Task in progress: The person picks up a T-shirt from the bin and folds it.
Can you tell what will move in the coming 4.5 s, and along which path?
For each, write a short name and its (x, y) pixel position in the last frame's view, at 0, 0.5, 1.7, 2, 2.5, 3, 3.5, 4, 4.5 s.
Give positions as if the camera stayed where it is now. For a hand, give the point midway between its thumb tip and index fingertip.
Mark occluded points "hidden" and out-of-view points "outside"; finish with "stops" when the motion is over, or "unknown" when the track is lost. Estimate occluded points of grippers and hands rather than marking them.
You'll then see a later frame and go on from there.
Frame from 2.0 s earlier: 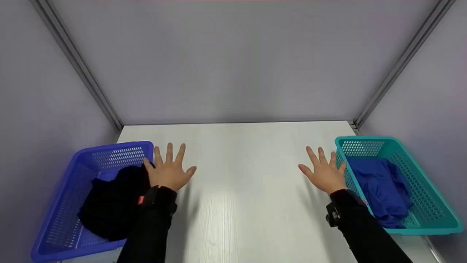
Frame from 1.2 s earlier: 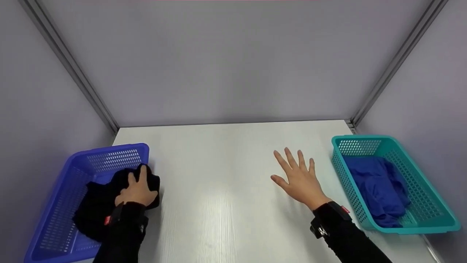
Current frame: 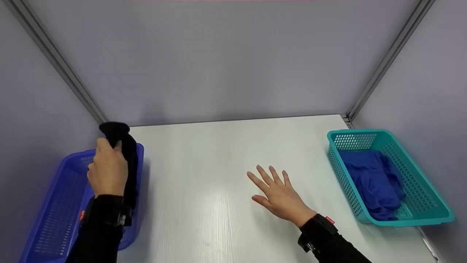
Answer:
black T-shirt: (129, 159) (162, 122) (251, 188) (249, 186) (254, 189) (257, 195) (261, 197) stops
left hand: (111, 145) (141, 96) (226, 185) (205, 175) (216, 191) (218, 198) (213, 214) (201, 200) (229, 190)
right hand: (250, 185) (250, 181) (277, 169) (293, 170) (310, 178) (310, 177) (285, 208) (291, 210) (265, 196)

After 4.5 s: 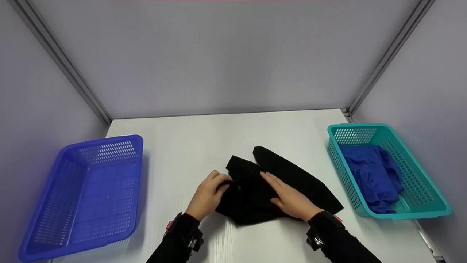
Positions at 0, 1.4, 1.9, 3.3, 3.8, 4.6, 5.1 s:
black T-shirt: (264, 190) (261, 194) (264, 189) (251, 185) (253, 187) (253, 167) (250, 174)
left hand: (229, 183) (207, 183) (200, 166) (196, 142) (191, 144) (206, 130) (244, 208)
right hand: (265, 189) (268, 190) (280, 190) (272, 157) (287, 151) (285, 134) (271, 190)

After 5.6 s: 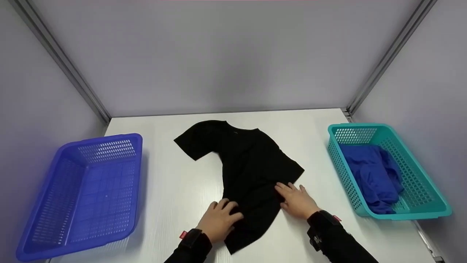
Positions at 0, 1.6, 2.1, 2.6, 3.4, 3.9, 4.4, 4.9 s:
black T-shirt: (250, 172) (246, 158) (247, 157) (246, 160) (239, 157) (231, 167) (226, 181) (233, 181)
left hand: (236, 220) (244, 179) (247, 178) (240, 197) (206, 151) (188, 188) (192, 199) (207, 201)
right hand: (278, 195) (293, 179) (255, 191) (261, 173) (275, 172) (254, 213) (278, 191) (299, 193)

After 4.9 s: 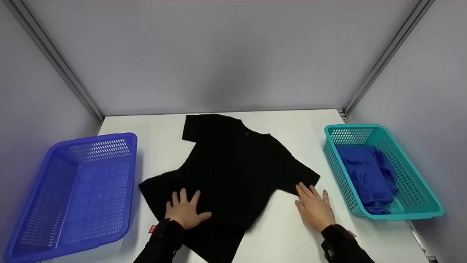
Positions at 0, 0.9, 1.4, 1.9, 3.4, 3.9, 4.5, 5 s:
black T-shirt: (229, 181) (241, 178) stops
left hand: (202, 202) (212, 208) (199, 188) (199, 196) (188, 201) (188, 197) (187, 203) (180, 216)
right hand: (295, 194) (299, 199) (286, 210) (282, 188) (283, 193) (291, 195) (292, 199) (294, 217)

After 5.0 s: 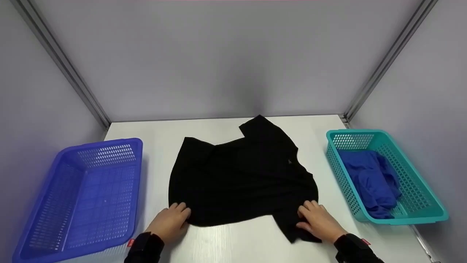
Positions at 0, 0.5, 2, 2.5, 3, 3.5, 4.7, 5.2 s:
left hand: (184, 221) (181, 205) (177, 204) (178, 206) (179, 208) (176, 206) (177, 192) (176, 189)
right hand: (297, 222) (307, 199) (310, 205) (309, 204) (306, 208) (316, 191) (315, 170) (309, 162)

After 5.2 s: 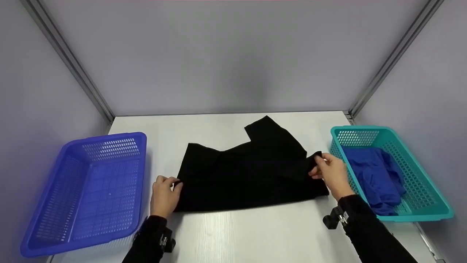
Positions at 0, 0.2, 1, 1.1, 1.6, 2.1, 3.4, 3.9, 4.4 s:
black T-shirt: (250, 173) (250, 174) (250, 182) (250, 186) (247, 187) (248, 189) (249, 192) stops
left hand: (180, 183) (177, 182) (192, 209) (193, 212) (190, 187) (192, 188) (183, 183) (185, 176) (184, 177)
right hand: (314, 158) (311, 155) (303, 198) (303, 200) (285, 191) (288, 193) (300, 184) (296, 177) (297, 173)

